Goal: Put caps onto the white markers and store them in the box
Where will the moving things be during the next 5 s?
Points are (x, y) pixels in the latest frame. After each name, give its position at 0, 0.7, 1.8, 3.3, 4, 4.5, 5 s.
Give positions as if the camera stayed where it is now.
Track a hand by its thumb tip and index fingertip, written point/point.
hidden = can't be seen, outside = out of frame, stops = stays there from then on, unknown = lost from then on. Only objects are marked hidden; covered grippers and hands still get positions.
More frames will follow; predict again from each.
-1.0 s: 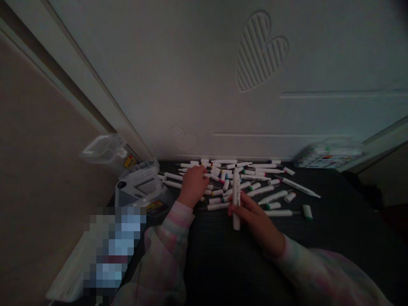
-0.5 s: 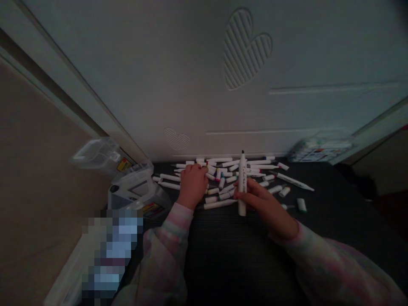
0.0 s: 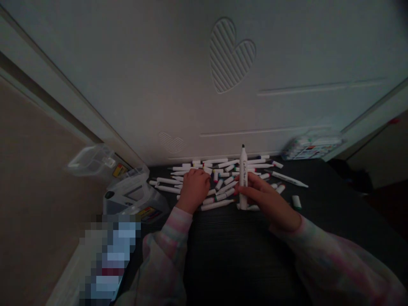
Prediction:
white marker with dark tip: (244, 178) (249, 173) (253, 171) (254, 171) (267, 163) (274, 158) (277, 158)
white cap with light blue end: hidden hidden (219, 185) hidden hidden (230, 173) (237, 172)
left hand: (208, 180)/(210, 180) (216, 185)/(218, 182) (216, 186)/(222, 184) (224, 188)/(231, 181) (226, 179)/(227, 181) (227, 174)/(230, 172) (236, 175)/(240, 171)
right hand: (235, 188)/(234, 183) (240, 183)/(240, 178) (244, 180)/(245, 177) (244, 181)/(244, 177) (256, 173)/(256, 170) (263, 168)/(262, 165) (265, 168)/(265, 166)

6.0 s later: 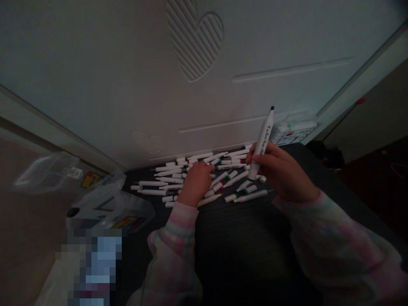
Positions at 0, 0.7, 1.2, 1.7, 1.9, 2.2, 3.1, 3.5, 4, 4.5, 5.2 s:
white marker with dark tip: (261, 144) (261, 145) (261, 144) (264, 144) (264, 144) (265, 143) (267, 141) (267, 142) (271, 138) stops
white cap with pink end: (217, 187) hidden hidden (229, 173) (234, 174) (233, 174) (226, 185) hidden hidden hidden hidden
left hand: (209, 176)/(214, 173) (219, 184)/(217, 185) (225, 186)/(223, 189) (232, 178)/(230, 175) (233, 181)/(233, 177) (230, 181)/(230, 179) (224, 185)/(224, 186) (231, 178)/(229, 178) (228, 174)/(227, 171) (228, 173)/(232, 169) (230, 179)/(226, 176)
right hand: (250, 157)/(251, 155) (249, 157)/(250, 155) (249, 157)/(250, 155) (252, 157)/(253, 155) (251, 157)/(253, 154) (252, 156)/(253, 154) (254, 155)/(255, 152) (254, 156)/(256, 153) (258, 152)/(260, 149) stops

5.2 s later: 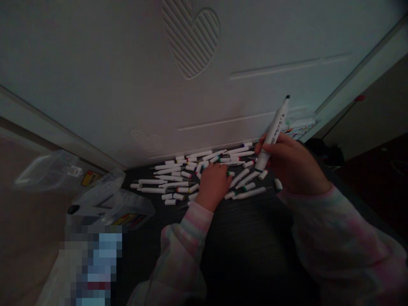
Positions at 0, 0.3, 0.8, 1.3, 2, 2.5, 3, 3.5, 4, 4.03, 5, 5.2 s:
white marker with dark tip: (273, 134) (272, 135) (271, 136) (272, 136) (272, 134) (272, 134) (272, 135) (270, 136) (265, 140) (264, 141) (255, 126) (258, 126)
left hand: (230, 176)/(226, 174) (229, 177)/(225, 176) (230, 178)/(225, 178) (229, 175)/(226, 173) (231, 174)/(234, 172) (230, 176)/(234, 175) (216, 167)/(218, 168) (207, 167)/(210, 168) (207, 170)/(208, 169) (207, 170)/(208, 170) (204, 170)/(207, 162) (206, 170)/(209, 162)
right hand: (259, 147)/(262, 144) (259, 147)/(261, 145) (257, 147)/(260, 145) (258, 147)/(260, 145) (259, 148)/(260, 144) (258, 148)/(260, 145) (258, 148)/(261, 145) (257, 149)/(258, 146) (252, 150)/(253, 148) (251, 150)/(252, 148) (243, 136)/(243, 133) (245, 136)/(245, 134)

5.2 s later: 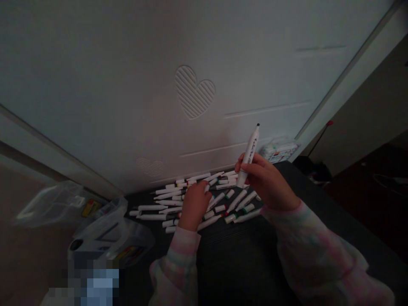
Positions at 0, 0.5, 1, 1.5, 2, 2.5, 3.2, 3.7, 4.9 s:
white marker with dark tip: (249, 156) (250, 156) (250, 156) (249, 157) (248, 157) (248, 157) (245, 159) (236, 166) (207, 183)
white cap with teal end: (207, 188) (208, 183) (207, 178) (207, 178) (209, 179) (204, 180) (208, 190) hidden hidden
left hand: (206, 193)/(208, 184) (210, 188)/(211, 181) (211, 182)/(208, 176) (206, 175)/(204, 175) (206, 177)/(205, 174) (208, 182)/(206, 178) (207, 193)/(208, 190) (211, 178)/(213, 176) (208, 176)/(208, 176)
right hand: (239, 165)/(239, 162) (241, 166)/(242, 163) (241, 166)/(242, 162) (239, 167)/(240, 163) (238, 167)/(240, 162) (239, 167)/(239, 163) (235, 169)/(237, 165) (228, 173)/(228, 172) (217, 192)/(216, 192)

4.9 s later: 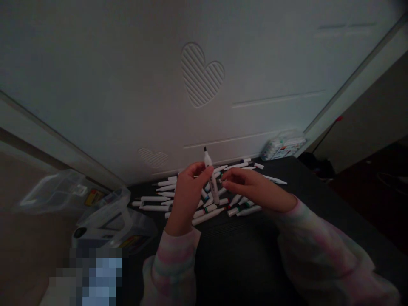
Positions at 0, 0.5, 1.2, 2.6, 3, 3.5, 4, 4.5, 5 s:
white marker with dark tip: (212, 176) (197, 173) (197, 174) (197, 171) stops
white cap with bright green end: hidden hidden hidden (233, 174) (229, 174) (227, 180) stops
left hand: (213, 168)/(212, 168) (197, 162)/(195, 165) stops
right hand: (222, 185)/(221, 185) (234, 167)/(232, 171) (228, 178)/(227, 173) (235, 177)/(227, 167) (229, 176)/(223, 171) (230, 176)/(228, 173) (239, 177)/(237, 178) (241, 177)/(239, 176) (237, 173)/(235, 170)

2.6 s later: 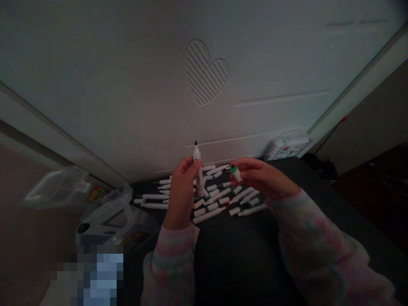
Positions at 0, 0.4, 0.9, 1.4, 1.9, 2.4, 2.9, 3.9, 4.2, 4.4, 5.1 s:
white cap with bright green end: (235, 173) (230, 173) (228, 179) stops
white cap with red end: hidden hidden hidden hidden (241, 176) (237, 171) (247, 163) (240, 171) (243, 171) (241, 173) (241, 178)
right hand: (237, 177)/(230, 167) (230, 175)/(225, 171) (231, 176)/(229, 172) (240, 176)/(238, 178) (243, 176)/(241, 176) (239, 173)/(237, 170) (246, 161)/(240, 158) (238, 173)/(237, 170) (239, 175)/(239, 171) (239, 177)/(239, 172) (256, 162)/(252, 163)

